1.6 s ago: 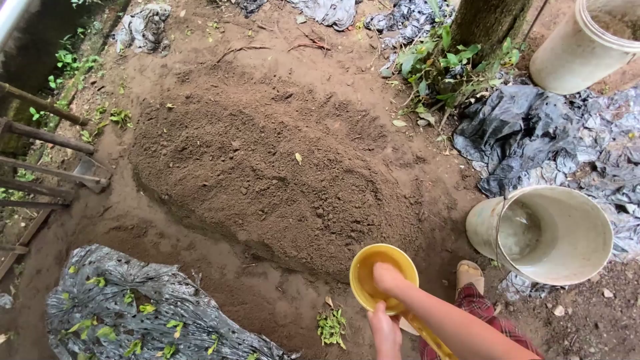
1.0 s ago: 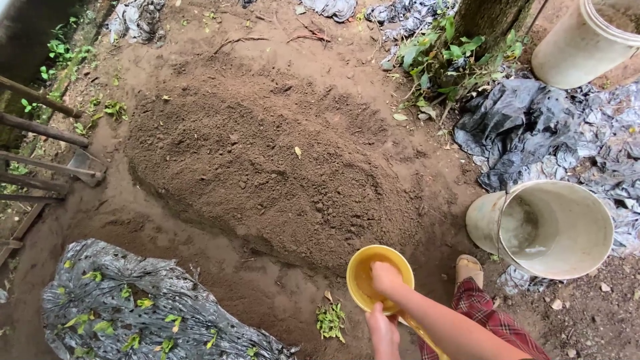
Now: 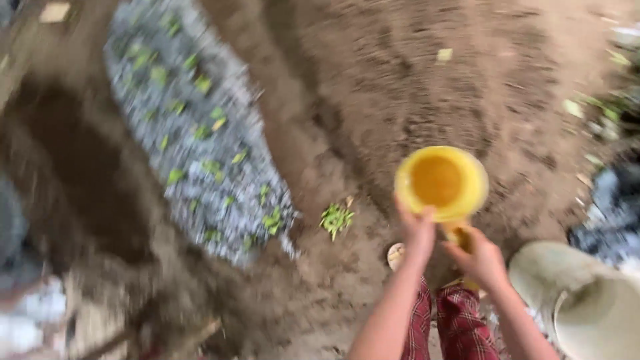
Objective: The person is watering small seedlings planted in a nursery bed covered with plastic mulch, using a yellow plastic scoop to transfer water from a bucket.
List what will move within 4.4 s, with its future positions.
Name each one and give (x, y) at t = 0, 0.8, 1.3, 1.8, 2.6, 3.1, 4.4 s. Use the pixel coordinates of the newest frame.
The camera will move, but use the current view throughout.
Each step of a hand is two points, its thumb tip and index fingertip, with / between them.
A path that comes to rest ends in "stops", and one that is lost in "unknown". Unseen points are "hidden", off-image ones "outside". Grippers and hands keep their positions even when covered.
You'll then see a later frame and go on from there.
yellow plastic water scoop: (443, 194) (429, 227) (422, 231) (383, 243) (257, 267) (267, 267) (241, 260)
left hand: (433, 203)/(395, 187) (414, 223)/(426, 237) (392, 232)/(409, 236) (363, 241)/(373, 248) (137, 232)/(139, 238) (40, 218)/(39, 205) (129, 249)/(132, 241)
right hand: (444, 247)/(457, 229) (459, 276)/(475, 273) (456, 275)/(470, 267) (413, 285)/(422, 270) (274, 303)/(280, 288) (281, 302)/(290, 279) (251, 297)/(260, 275)

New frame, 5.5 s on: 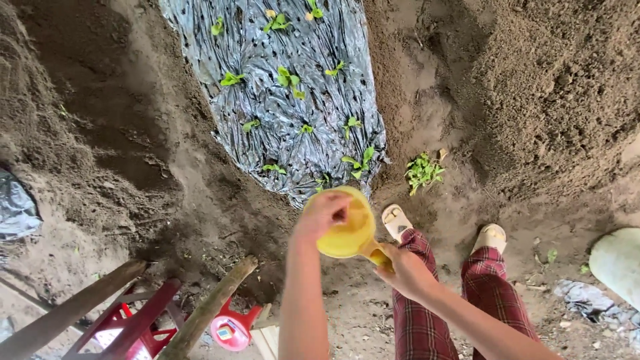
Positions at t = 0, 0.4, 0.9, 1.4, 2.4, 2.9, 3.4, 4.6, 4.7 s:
yellow plastic water scoop: (345, 228) (388, 206) (393, 206) (361, 216) (416, 200) (340, 245) (294, 305) outside outside
left hand: (350, 201)/(353, 200) (284, 50)/(293, 50) (383, 191)/(384, 187) (355, 216)/(358, 207) (331, 178)/(319, 159) (346, 236)/(328, 234) (291, 263)/(290, 257) outside outside
right hand: (378, 270)/(376, 252) (407, 256)/(415, 237) (410, 258)/(417, 244) (386, 267)/(390, 246) (429, 254)/(436, 243) (389, 293)/(374, 274) (362, 345)/(354, 330) outside outside

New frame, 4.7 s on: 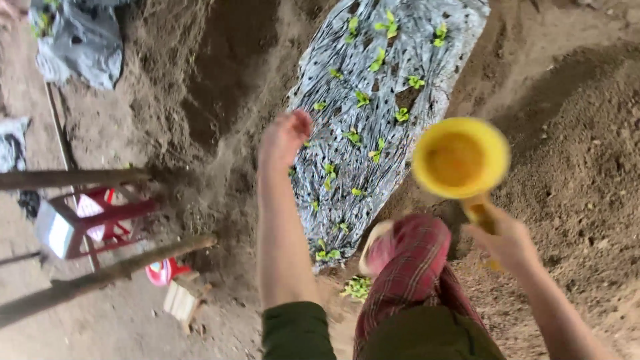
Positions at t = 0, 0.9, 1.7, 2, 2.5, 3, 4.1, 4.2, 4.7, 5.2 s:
yellow plastic water scoop: (463, 167) (483, 46) (393, 60) (406, 70) (428, 28) (425, 48) (459, 33) (470, 11) outside (446, 35)
left hand: (297, 120)/(303, 118) (326, 81)/(314, 72) (394, 72)/(390, 64) (386, 32)/(394, 35) (270, 163)/(263, 162) (431, 23)/(422, 6) outside outside (292, 50)/(288, 45) (454, 3)/outside
right hand: (467, 228)/(475, 199) (510, 98)/(521, 100) (441, 85)/(442, 77) (459, 82)/(460, 74) (482, 51)/(480, 44) (470, 77)/(480, 66) (510, 60)/(505, 47) (520, 46)/(515, 32) (525, 25)/(523, 11) (499, 62)/(498, 47)

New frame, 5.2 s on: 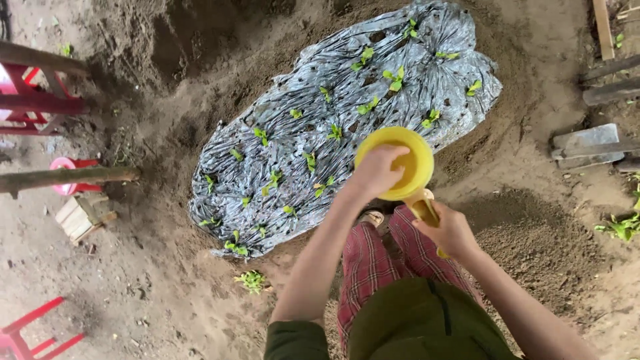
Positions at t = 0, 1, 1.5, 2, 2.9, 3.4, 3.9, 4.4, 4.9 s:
yellow plastic water scoop: (397, 171) (395, 185) (459, 176) (461, 172) (432, 179) (438, 179) (404, 179) (433, 169) (423, 171)
left hand: (403, 170)/(411, 154) (399, 187)/(390, 184) (428, 72)/(440, 69) (386, 105)/(396, 94) (405, 104)/(398, 101) (408, 124)/(406, 105) (413, 187)/(406, 188) (344, 144)/(347, 141) (387, 145)/(397, 143)
right hand: (415, 229)/(427, 209) (416, 238)/(422, 214) (466, 234)/(473, 219) (465, 234)/(476, 215) (440, 237)/(450, 217) (446, 237)/(457, 218) (425, 235)/(433, 212) (443, 231)/(454, 209) (436, 229)/(448, 206)

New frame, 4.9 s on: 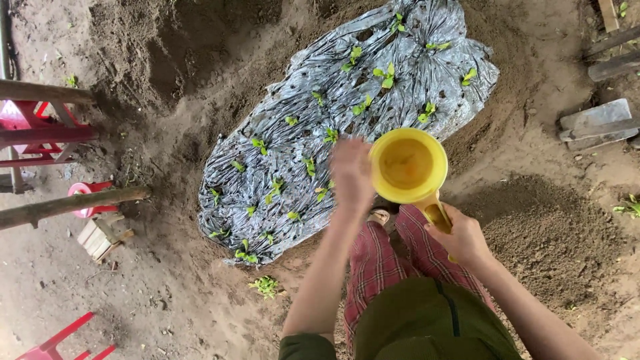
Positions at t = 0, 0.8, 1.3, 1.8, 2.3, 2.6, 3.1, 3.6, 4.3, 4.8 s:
yellow plastic water scoop: (410, 174) (433, 176) (484, 168) (458, 163) (461, 168) (497, 168) (489, 171) (452, 172) (488, 172) (470, 172)
left hand: (366, 154)/(376, 151) (452, 111)/(444, 116) (444, 9)/outside (472, 152)/(469, 156) (512, 126)/(502, 131) (527, 30)/outside (509, 112)/(513, 103) (455, 179)/(445, 178) (428, 26)/(419, 0) (482, 144)/(495, 126)
right hand: (427, 233)/(438, 208) (440, 232)/(454, 211) (480, 225)/(487, 224) (464, 222)/(477, 204) (460, 222)/(475, 209) (490, 224)/(495, 221) (483, 226)/(499, 213) (463, 230)/(474, 210) (483, 230)/(500, 213) (470, 228)/(483, 209)

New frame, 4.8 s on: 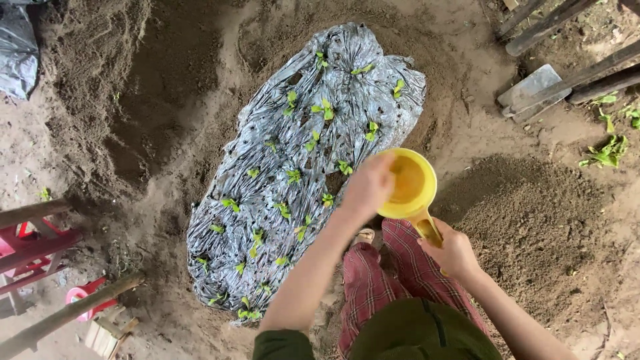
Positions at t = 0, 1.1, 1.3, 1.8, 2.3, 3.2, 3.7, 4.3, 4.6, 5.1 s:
yellow plastic water scoop: (405, 190) (445, 188) (433, 192) (381, 205) (419, 200) (423, 195) (379, 209) (451, 189) (435, 194) (356, 218)
left hand: (391, 174)/(397, 154) (316, 191)/(316, 192) (304, 212)/(300, 204) (385, 196)/(383, 203) (406, 148)/(411, 154) (429, 194)/(425, 200) (401, 189)/(401, 194) (381, 151)/(380, 138) (354, 194)/(345, 176) (353, 212)/(355, 217)
right hand: (419, 244)/(428, 221) (447, 247)/(463, 229) (443, 248)/(453, 231) (412, 256)/(414, 234) (433, 256)/(444, 235) (437, 249)/(448, 232) (405, 259)/(411, 233) (452, 247)/(467, 229) (442, 250)/(455, 230) (396, 259)/(395, 239)

